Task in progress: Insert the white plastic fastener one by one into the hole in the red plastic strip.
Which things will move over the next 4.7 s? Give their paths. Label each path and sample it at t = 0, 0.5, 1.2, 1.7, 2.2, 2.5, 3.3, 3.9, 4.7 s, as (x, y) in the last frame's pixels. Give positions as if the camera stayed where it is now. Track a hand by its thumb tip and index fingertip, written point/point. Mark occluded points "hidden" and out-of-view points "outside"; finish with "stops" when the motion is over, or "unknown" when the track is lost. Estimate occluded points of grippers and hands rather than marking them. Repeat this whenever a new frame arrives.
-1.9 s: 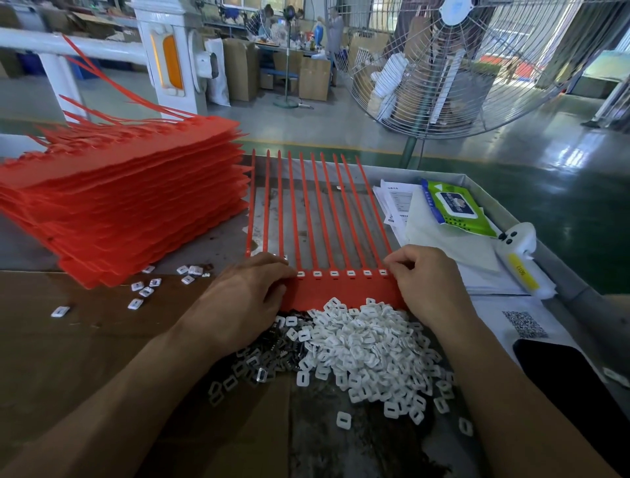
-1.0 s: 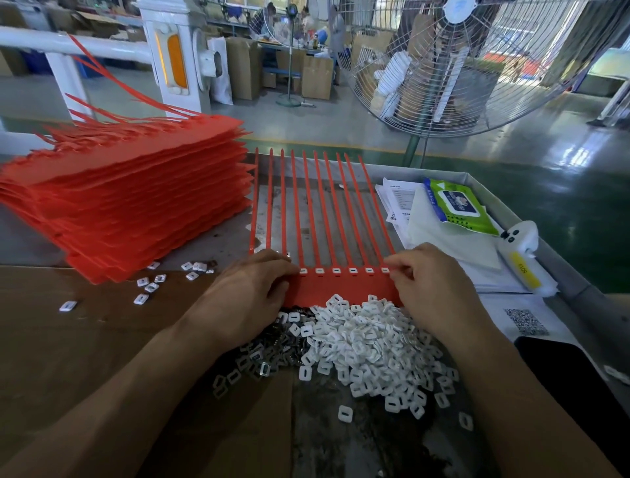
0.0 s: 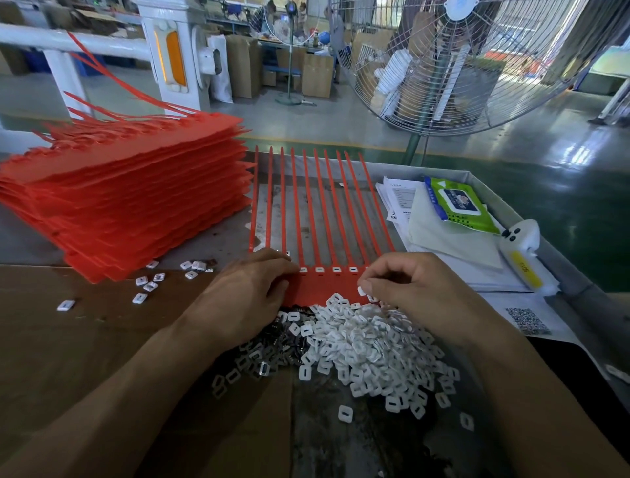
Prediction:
red plastic seal strip: (341, 283) (340, 282) (340, 283) (340, 282) (339, 283) (339, 283) (339, 282) (328, 283) (333, 275)
white plastic fastener: (385, 268) (385, 268) (385, 268) (385, 268) (385, 268) (385, 268) (385, 268) (385, 268) (392, 246)
white plastic fastener: (362, 290) (359, 264) (411, 263) (404, 266) (401, 268) (400, 267) (401, 268) (405, 257) (412, 241)
left hand: (287, 279)/(304, 261) (287, 278)/(304, 262) (288, 278)/(305, 262) (287, 279)/(305, 261) (287, 279)/(303, 261) (288, 279)/(304, 261) (287, 278)/(303, 258) (273, 266)/(260, 250) (266, 261)/(260, 233)
right hand: (361, 283)/(361, 286) (362, 275)/(354, 255) (421, 262)/(401, 249) (409, 260)/(397, 261) (414, 261)/(401, 259) (419, 274)/(400, 276) (409, 267)/(405, 279) (388, 262)/(405, 268) (391, 248)/(393, 246)

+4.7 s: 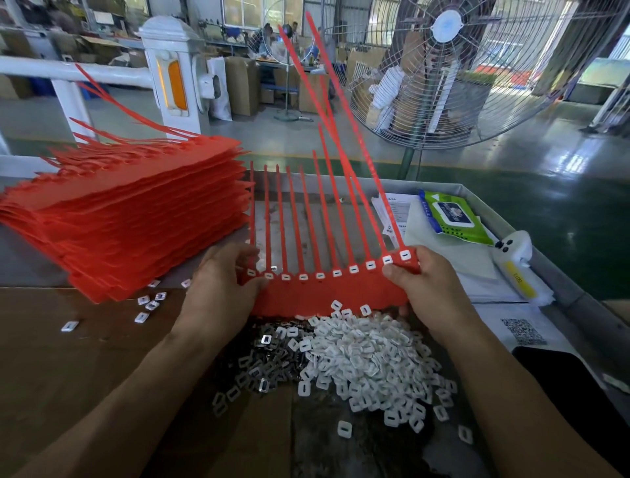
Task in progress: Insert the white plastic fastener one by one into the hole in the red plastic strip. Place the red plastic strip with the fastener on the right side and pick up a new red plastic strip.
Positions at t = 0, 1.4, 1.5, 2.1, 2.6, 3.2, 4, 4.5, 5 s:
red plastic seal strip: (330, 290) (350, 251) (362, 235) (418, 245) (412, 238) (416, 233) stops
red plastic seal strip: (128, 169) (128, 169) (128, 169) (128, 169) (128, 169) (128, 169) (122, 166) (173, 121) (298, 197)
white plastic fastener: (387, 260) (411, 248) (428, 244) (460, 258) (454, 256) (446, 253) stops
white plastic fastener: (405, 255) (431, 250) (447, 249) (477, 264) (469, 263) (460, 262) stops
left hand: (265, 277)/(258, 250) (273, 272)/(276, 233) (276, 273)/(280, 237) (282, 274)/(294, 255) (280, 273)/(292, 262) (204, 191)/(212, 183) (175, 144)/(193, 147) (180, 120)/(197, 117) (321, 225)/(346, 237)
right hand: (386, 262)/(388, 260) (407, 250)/(404, 243) (421, 247)/(419, 242) (451, 262)/(459, 246) (440, 259)/(432, 255) (411, 241)/(395, 261) (398, 245)/(383, 269) (389, 248)/(374, 272) (408, 222)/(370, 239)

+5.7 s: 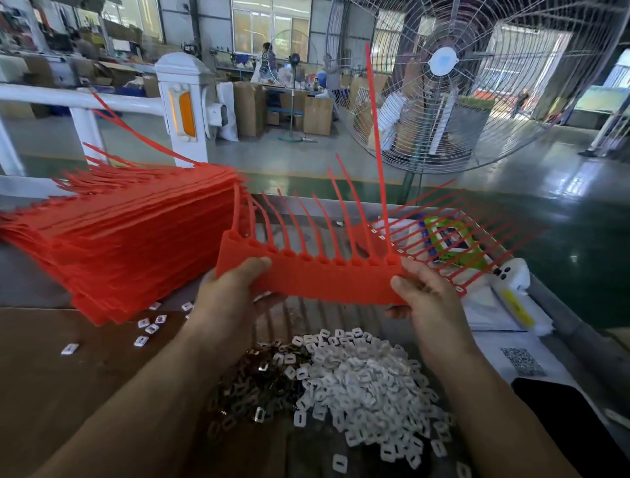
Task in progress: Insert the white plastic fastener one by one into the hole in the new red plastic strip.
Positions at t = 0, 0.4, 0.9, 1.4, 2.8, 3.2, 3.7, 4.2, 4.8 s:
red plastic seal strip: (315, 273) (303, 298) (310, 308) (313, 313) (322, 313) (306, 313) (327, 309) (329, 300) (318, 310)
small metal clips: hidden hidden hidden hidden hidden hidden (257, 358) (275, 338) (295, 300)
left hand: (270, 263)/(270, 250) (243, 287)/(247, 273) (245, 301)/(251, 285) (246, 305)/(256, 292) (253, 300)/(255, 294) (250, 303)/(252, 289) (249, 305)/(252, 286) (249, 303)/(250, 286) (290, 311)/(293, 300)
right hand: (393, 279)/(393, 259) (379, 291)/(378, 276) (387, 300)/(391, 282) (393, 305)/(387, 303) (404, 302)/(400, 301) (305, 326)/(301, 314) (254, 358)/(253, 351) (277, 333)/(273, 339) (304, 298)/(294, 289)

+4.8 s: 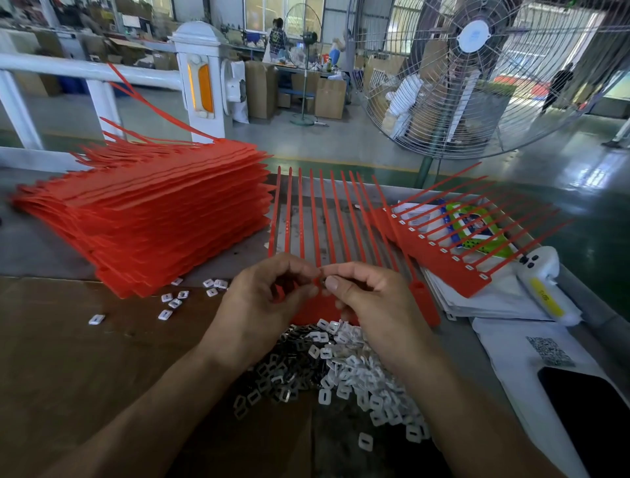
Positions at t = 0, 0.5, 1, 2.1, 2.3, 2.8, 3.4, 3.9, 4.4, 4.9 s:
red plastic seal strip: (346, 291) (346, 291) (346, 291) (346, 291) (346, 291) (346, 291) (346, 291) (332, 297) stops
small metal clips: (321, 280) (322, 284) (323, 279) (319, 280) (319, 281) (320, 279) (344, 278) (333, 287) (333, 280) (320, 279)
left hand: (316, 290)/(319, 279) (314, 292)/(323, 274) (317, 287)/(321, 276) (317, 288)/(317, 279) (317, 288)/(318, 280) (317, 285)/(320, 280) (270, 278)/(273, 274) (263, 280)/(271, 275) (288, 275)/(291, 268) (313, 282)/(312, 275)
right hand: (329, 278)/(319, 268) (322, 283)/(316, 264) (325, 280)/(322, 268) (323, 281)/(317, 271) (324, 282)/(318, 272) (328, 280)/(320, 270) (350, 275)/(339, 267) (336, 283)/(326, 278) (333, 279)/(328, 273) (324, 273)/(321, 267)

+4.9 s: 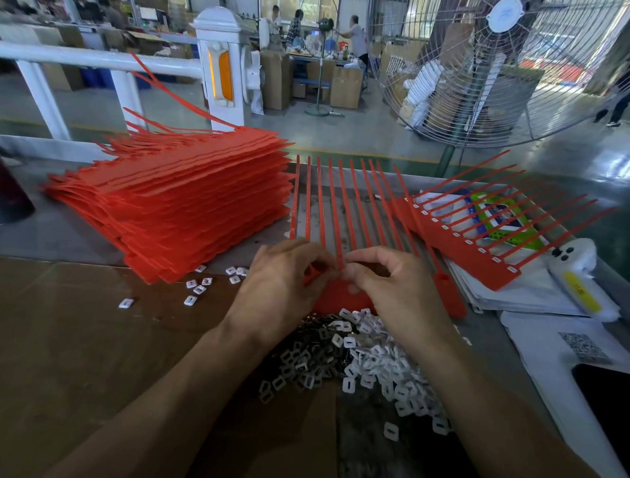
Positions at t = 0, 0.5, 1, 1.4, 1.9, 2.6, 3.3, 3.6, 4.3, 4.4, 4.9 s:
red plastic seal strip: (357, 286) (370, 283) (369, 283) (373, 281) (371, 281) (359, 285) (359, 285) (359, 285) (359, 285) (359, 285) (328, 280)
small metal clip: hidden hidden hidden hidden (304, 320) (342, 276) (342, 284) (326, 263) (317, 260) (323, 259) (321, 270)
left hand: (337, 271)/(336, 265) (306, 265)/(308, 261) (302, 269)/(310, 263) (296, 270)/(311, 260) (296, 272)/(310, 262) (339, 286)/(342, 269) (309, 268)/(318, 265) (324, 261)/(324, 266) (311, 247)/(314, 263) (300, 245)/(307, 252) (300, 265)/(302, 254)
right hand: (348, 262)/(345, 256) (346, 275)/(339, 279) (346, 279)/(338, 279) (292, 348)/(296, 321) (303, 317)/(305, 319) (348, 271)/(344, 282) (343, 277)/(341, 284) (330, 257)/(327, 268) (323, 263)/(321, 256) (326, 263)/(325, 259) (325, 272)/(321, 268)

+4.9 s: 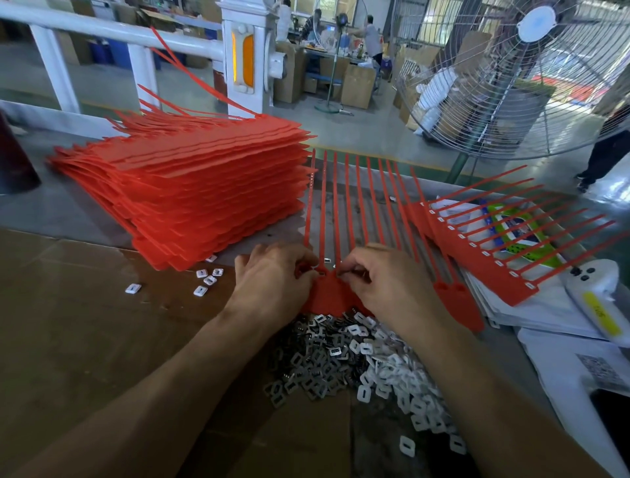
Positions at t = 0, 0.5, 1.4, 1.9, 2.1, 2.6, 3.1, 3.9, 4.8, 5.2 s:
red plastic seal strip: (359, 284) (359, 286) (381, 277) stops
small metal clip: hidden hidden (345, 311) (350, 283) (349, 272) (356, 272) (358, 271) (358, 273) (362, 272) (352, 273)
right hand: (340, 273)/(337, 268) (348, 272)/(336, 267) (344, 310)/(340, 308) (353, 283)/(348, 285) (357, 273)/(344, 268) (360, 271)/(350, 267) (361, 270)/(353, 265) (361, 276)/(354, 267) (362, 272)/(358, 264) (355, 274)/(350, 265)

